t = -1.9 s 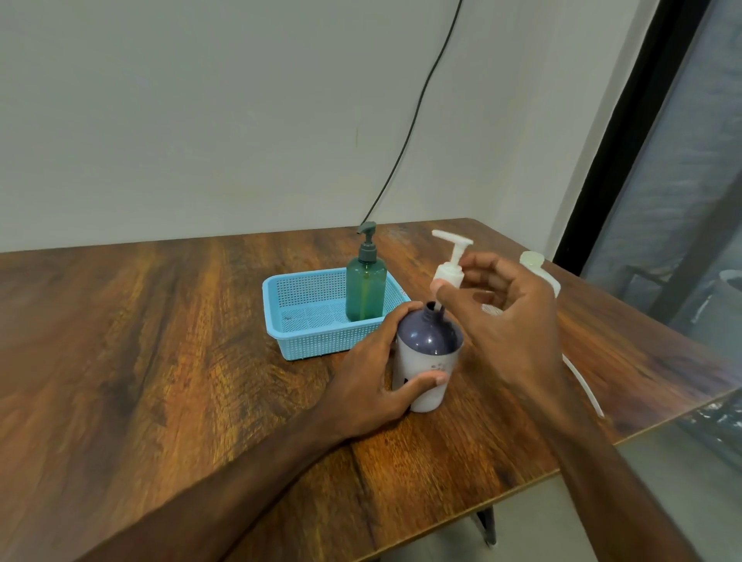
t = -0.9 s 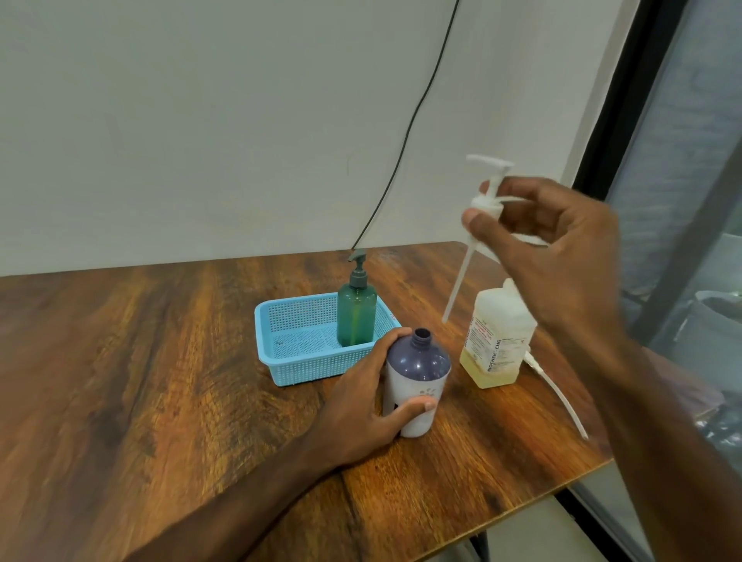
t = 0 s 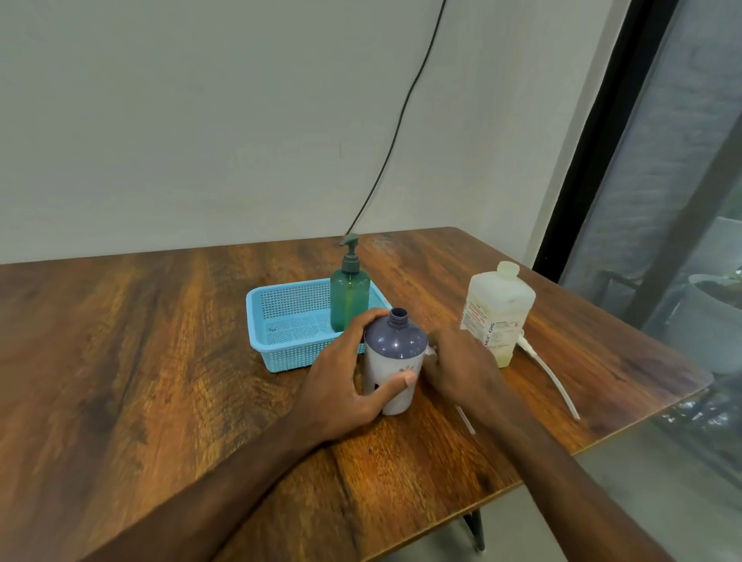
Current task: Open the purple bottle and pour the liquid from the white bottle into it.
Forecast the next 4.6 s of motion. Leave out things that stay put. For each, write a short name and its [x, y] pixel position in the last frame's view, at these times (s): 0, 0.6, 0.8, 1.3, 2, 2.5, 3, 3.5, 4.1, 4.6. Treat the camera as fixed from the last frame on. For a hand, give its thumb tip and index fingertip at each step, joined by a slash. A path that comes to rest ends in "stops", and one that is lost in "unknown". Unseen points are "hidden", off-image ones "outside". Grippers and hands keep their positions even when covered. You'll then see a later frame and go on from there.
purple bottle with white label: [394, 362] [405, 366] [405, 366] [408, 368] [414, 376] stops
white pump head with straight tube: [430, 351] [457, 391] stops
translucent white rectangular bottle: [495, 315] [495, 315] [500, 317] [508, 327] [511, 345] [513, 345] [513, 342] [515, 336] [520, 331] [521, 328]
left hand: [415, 376]/[388, 309] [425, 382]/[396, 313] [425, 381]/[391, 308] [432, 393]/[406, 327] [437, 403]/[421, 333] stops
right hand: [419, 351]/[423, 348] [493, 337]/[543, 311] [469, 333]/[523, 307] [481, 347]/[516, 305] [494, 382]/[520, 306] [502, 378]/[520, 306] [503, 376]/[519, 302] [509, 371]/[520, 296] [509, 365]/[521, 291] [512, 360]/[519, 288]

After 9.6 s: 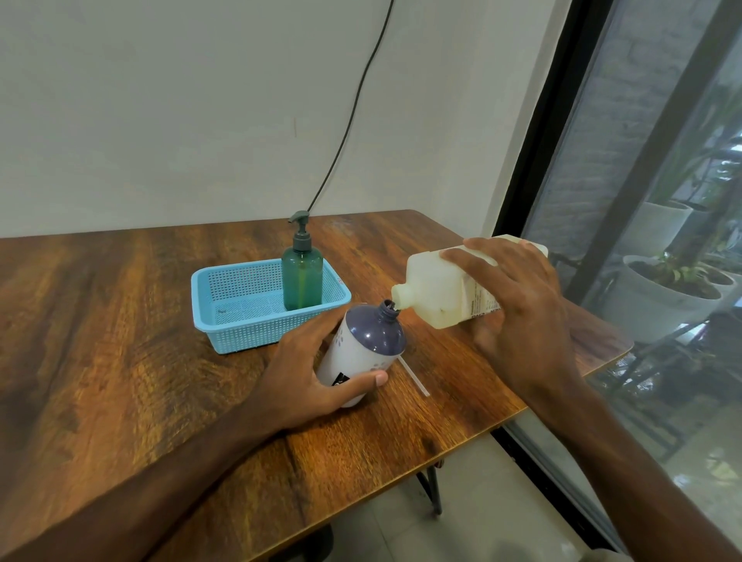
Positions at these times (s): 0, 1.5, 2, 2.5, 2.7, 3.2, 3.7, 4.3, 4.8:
translucent white rectangular bottle: [463, 285] [461, 281] [462, 280] [461, 279] [460, 279] [459, 277] [458, 276] stops
right hand: [457, 317]/[459, 251] [461, 313]/[456, 246] [457, 315]/[452, 246] [456, 313]/[451, 246] [456, 313]/[450, 245] [455, 313]/[449, 244] [449, 312]/[447, 242] [449, 307]/[443, 241] [443, 304]/[440, 240]

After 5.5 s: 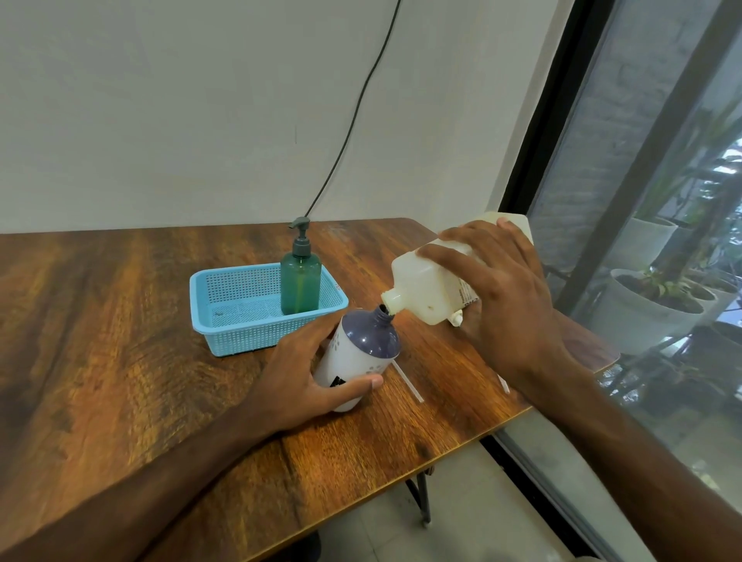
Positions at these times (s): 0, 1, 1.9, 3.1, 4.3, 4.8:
translucent white rectangular bottle: [446, 278] [431, 264] [408, 256] [403, 255] [433, 309] [433, 302]
left hand: [380, 383]/[367, 314] [376, 380]/[362, 315] [370, 377]/[357, 313] [370, 377]/[356, 313] [367, 373]/[346, 310] [369, 374]/[347, 308]
right hand: [438, 311]/[434, 246] [438, 299]/[407, 240] [417, 288]/[384, 237] [415, 286]/[382, 237] [420, 326]/[452, 289] [439, 339]/[449, 324]

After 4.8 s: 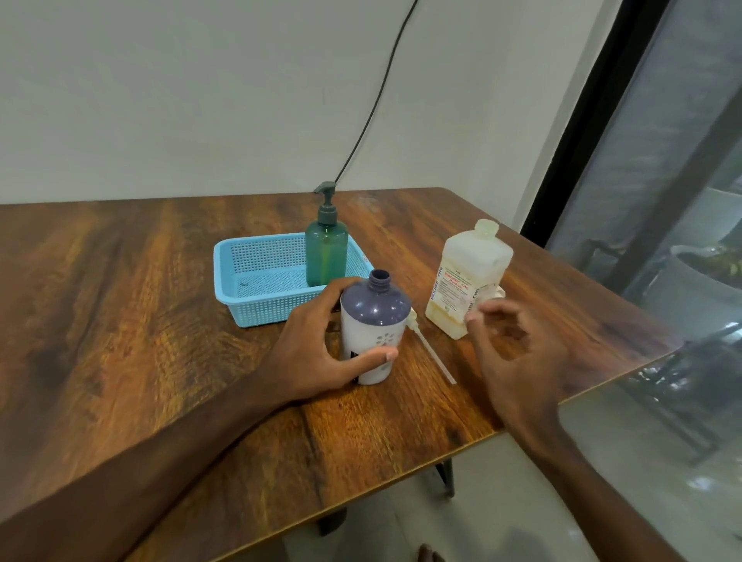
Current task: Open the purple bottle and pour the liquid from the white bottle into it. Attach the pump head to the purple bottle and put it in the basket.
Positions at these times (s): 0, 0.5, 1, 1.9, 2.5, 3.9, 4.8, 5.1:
purple bottle with white label: [373, 328] [373, 326] [374, 326] [374, 326] [375, 325] [390, 329] stops
white pump head with straight tube: [413, 321] [420, 280] [429, 227] [404, 140] [381, 272] [398, 270] stops
left hand: [397, 351]/[374, 281] [397, 350]/[374, 279] [395, 350]/[374, 280] [396, 351]/[375, 281] [388, 348]/[373, 280] [392, 274]/[402, 259] [406, 278]/[405, 248] [416, 284]/[403, 245]
right hand: [473, 317]/[486, 300] [401, 312]/[393, 309] [426, 228]/[434, 190] [404, 146]/[424, 102] [360, 323]/[401, 263] [376, 326]/[394, 287] stops

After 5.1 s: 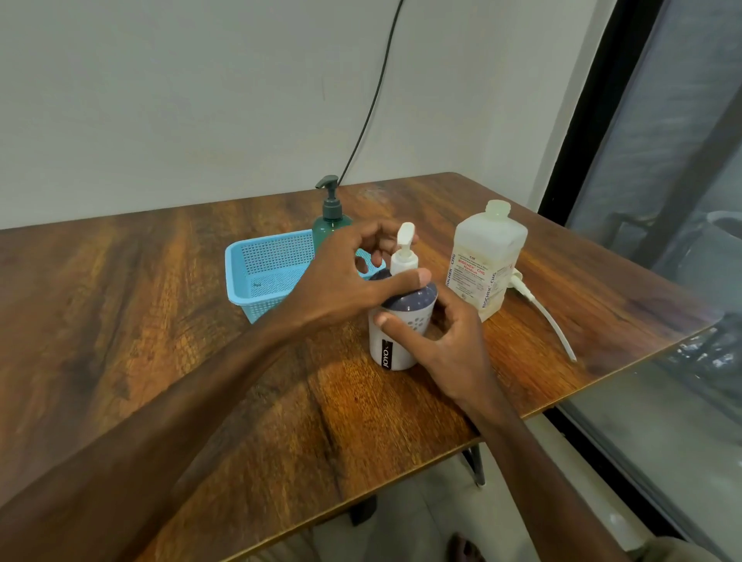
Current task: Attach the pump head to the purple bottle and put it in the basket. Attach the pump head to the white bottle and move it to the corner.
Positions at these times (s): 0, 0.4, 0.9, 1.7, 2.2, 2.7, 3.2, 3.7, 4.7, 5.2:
purple bottle with white label: [400, 323] [401, 323] [400, 322] [402, 324] [401, 322] [385, 302] [274, 233] [287, 251] stops
white pump head with straight tube: [403, 263] [404, 263] [404, 263] [405, 263] [405, 264] [382, 239] [261, 180] [279, 208] [285, 207] [285, 207]
translucent white rectangular bottle: [485, 262] [485, 262] [485, 262] [485, 262] [485, 262] [485, 262] [485, 262] [485, 262] [485, 262] [464, 281]
white pump head with curved tube: [526, 292] [526, 292] [526, 292] [526, 292] [526, 292] [526, 292] [526, 292] [526, 292] [526, 292] [509, 281]
left hand: [423, 272]/[409, 233] [426, 273]/[410, 244] [420, 269]/[417, 258] [420, 271]/[419, 257] [412, 304]/[396, 259] [411, 313]/[377, 261] [299, 237]/[262, 210] [311, 256]/[271, 226] [518, 294]/[451, 233] [479, 299]/[438, 246]
right hand: [387, 317]/[402, 277] [386, 316]/[405, 276] [387, 316]/[403, 277] [388, 322]/[402, 283] [407, 308]/[413, 267] [440, 287]/[417, 285] [411, 295]/[400, 293] [406, 299]/[396, 296] [598, 257]/[570, 271] [494, 274]/[500, 267]

